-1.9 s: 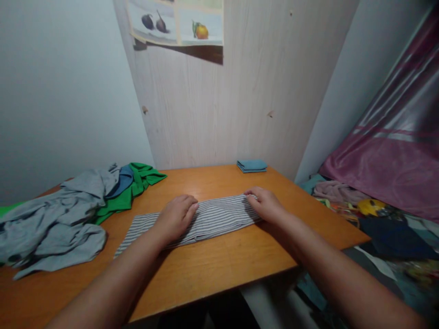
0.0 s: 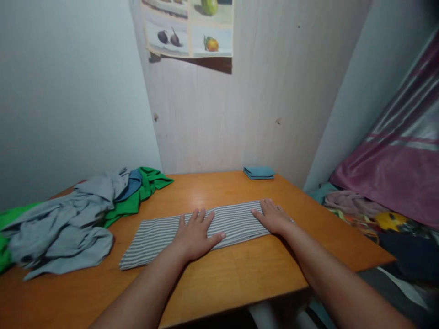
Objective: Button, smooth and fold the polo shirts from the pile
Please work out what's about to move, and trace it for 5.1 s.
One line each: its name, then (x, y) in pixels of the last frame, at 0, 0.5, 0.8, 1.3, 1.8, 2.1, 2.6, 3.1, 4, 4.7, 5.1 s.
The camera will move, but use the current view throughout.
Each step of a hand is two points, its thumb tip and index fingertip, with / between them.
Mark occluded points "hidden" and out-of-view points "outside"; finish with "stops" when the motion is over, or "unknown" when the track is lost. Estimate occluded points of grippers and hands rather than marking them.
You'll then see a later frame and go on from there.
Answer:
grey and white striped polo shirt: (218, 225) (214, 228) (211, 230) (213, 232) (211, 229) (212, 230) (212, 228) (220, 228) (236, 223) (240, 223) (242, 221)
left hand: (224, 235)/(214, 214) (208, 227)/(203, 215) (199, 235)/(192, 219) (182, 239)/(177, 222) (146, 234)/(146, 228) (143, 243)/(133, 250) (143, 243)/(133, 246) (167, 218)/(163, 212) (204, 220)/(202, 216) (206, 218)/(210, 214) (219, 230)/(214, 215)
right hand: (252, 210)/(262, 201) (246, 206)/(253, 201) (213, 217)/(221, 203) (211, 226)/(219, 210) (210, 226)/(218, 209) (209, 225)/(218, 209) (208, 225)/(216, 210) (222, 203)/(223, 199) (228, 197)/(223, 196) (230, 196)/(224, 204) (228, 198)/(221, 206)

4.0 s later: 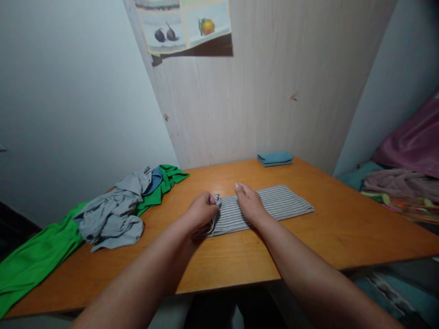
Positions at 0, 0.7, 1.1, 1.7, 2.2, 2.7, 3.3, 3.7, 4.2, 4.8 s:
grey and white striped polo shirt: (247, 209) (251, 210) (253, 208) (247, 207) (245, 208) (246, 208) (245, 210) (245, 210) (243, 210) (232, 213)
left hand: (216, 208)/(214, 205) (217, 206)/(222, 203) (231, 216)/(226, 203) (231, 217)/(226, 203) (235, 219)/(225, 201) (236, 219)/(225, 201) stops
right hand: (236, 185)/(233, 185) (238, 184)/(233, 192) (236, 186)/(231, 194) (229, 206)/(234, 198) (251, 200)/(263, 191) (262, 198)/(274, 190) (290, 195)/(299, 194) (291, 200)/(296, 201) (281, 188)/(281, 189) (247, 208)/(246, 203)

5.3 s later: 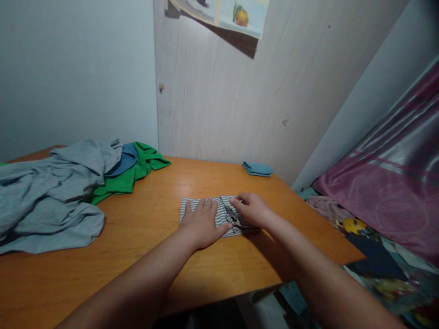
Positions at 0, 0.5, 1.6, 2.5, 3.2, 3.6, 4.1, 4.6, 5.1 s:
grey and white striped polo shirt: (221, 216) (220, 215) (211, 219) (223, 216) (223, 215) (204, 220) (196, 209) (204, 214) (199, 216)
left hand: (232, 223)/(218, 203) (232, 223)/(217, 203) (204, 184)/(207, 186) (216, 212)/(216, 213) (228, 222)/(224, 212) (215, 209)/(216, 203) (195, 186)/(190, 188) (191, 200)/(191, 197) (188, 200)/(188, 202)
right hand: (231, 201)/(234, 206) (227, 206)/(225, 199) (219, 204)/(219, 195) unknown

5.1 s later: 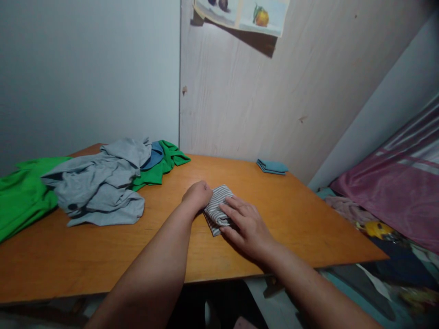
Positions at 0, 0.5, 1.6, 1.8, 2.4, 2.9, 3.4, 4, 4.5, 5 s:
grey and white striped polo shirt: (219, 207) (225, 210) (221, 206) (221, 206) (221, 208) (219, 208) (239, 217) (232, 217) stops
left hand: (209, 192)/(208, 194) (215, 197)/(221, 193) (221, 218)/(224, 208) (219, 223)/(224, 213) (210, 229)/(221, 216) (206, 202)/(211, 196) (219, 220)/(218, 220) (203, 212)/(207, 210) (214, 212)/(217, 203) (215, 207)/(218, 206)
right hand: (225, 230)/(220, 207) (238, 231)/(238, 201) (240, 217)/(233, 201) (241, 218)/(232, 206) (243, 217)/(233, 200) (229, 234)/(220, 213) (261, 217)/(247, 204) (236, 239)/(230, 212) (240, 207)/(232, 205) (236, 228)/(227, 207)

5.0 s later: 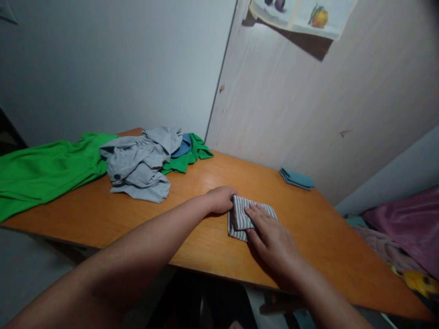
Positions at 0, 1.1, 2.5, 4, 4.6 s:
grey and white striped polo shirt: (247, 218) (249, 224) (248, 218) (274, 212) (292, 199)
left hand: (231, 205)/(234, 205) (251, 212)/(252, 201) (247, 202)/(243, 187) (264, 218)/(258, 218) (277, 192)/(271, 198)
right hand: (251, 231)/(245, 208) (252, 209)/(251, 199) (289, 193)/(278, 196) (275, 221)/(265, 220) (295, 204)/(295, 199)

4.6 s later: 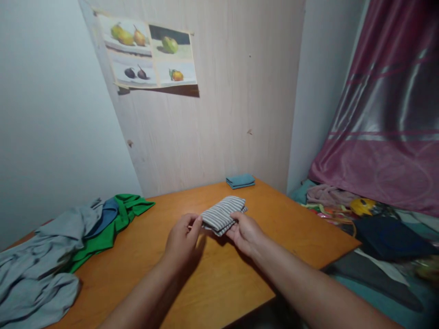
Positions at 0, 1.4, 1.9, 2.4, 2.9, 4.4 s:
grey and white striped polo shirt: (223, 215) (239, 176) (239, 175) (215, 199) (225, 228) (220, 234)
right hand: (229, 217)/(228, 211) (235, 178)/(237, 179) (240, 178)/(242, 176) (224, 197)/(221, 193) (236, 223)/(241, 222) (269, 199)/(271, 203)

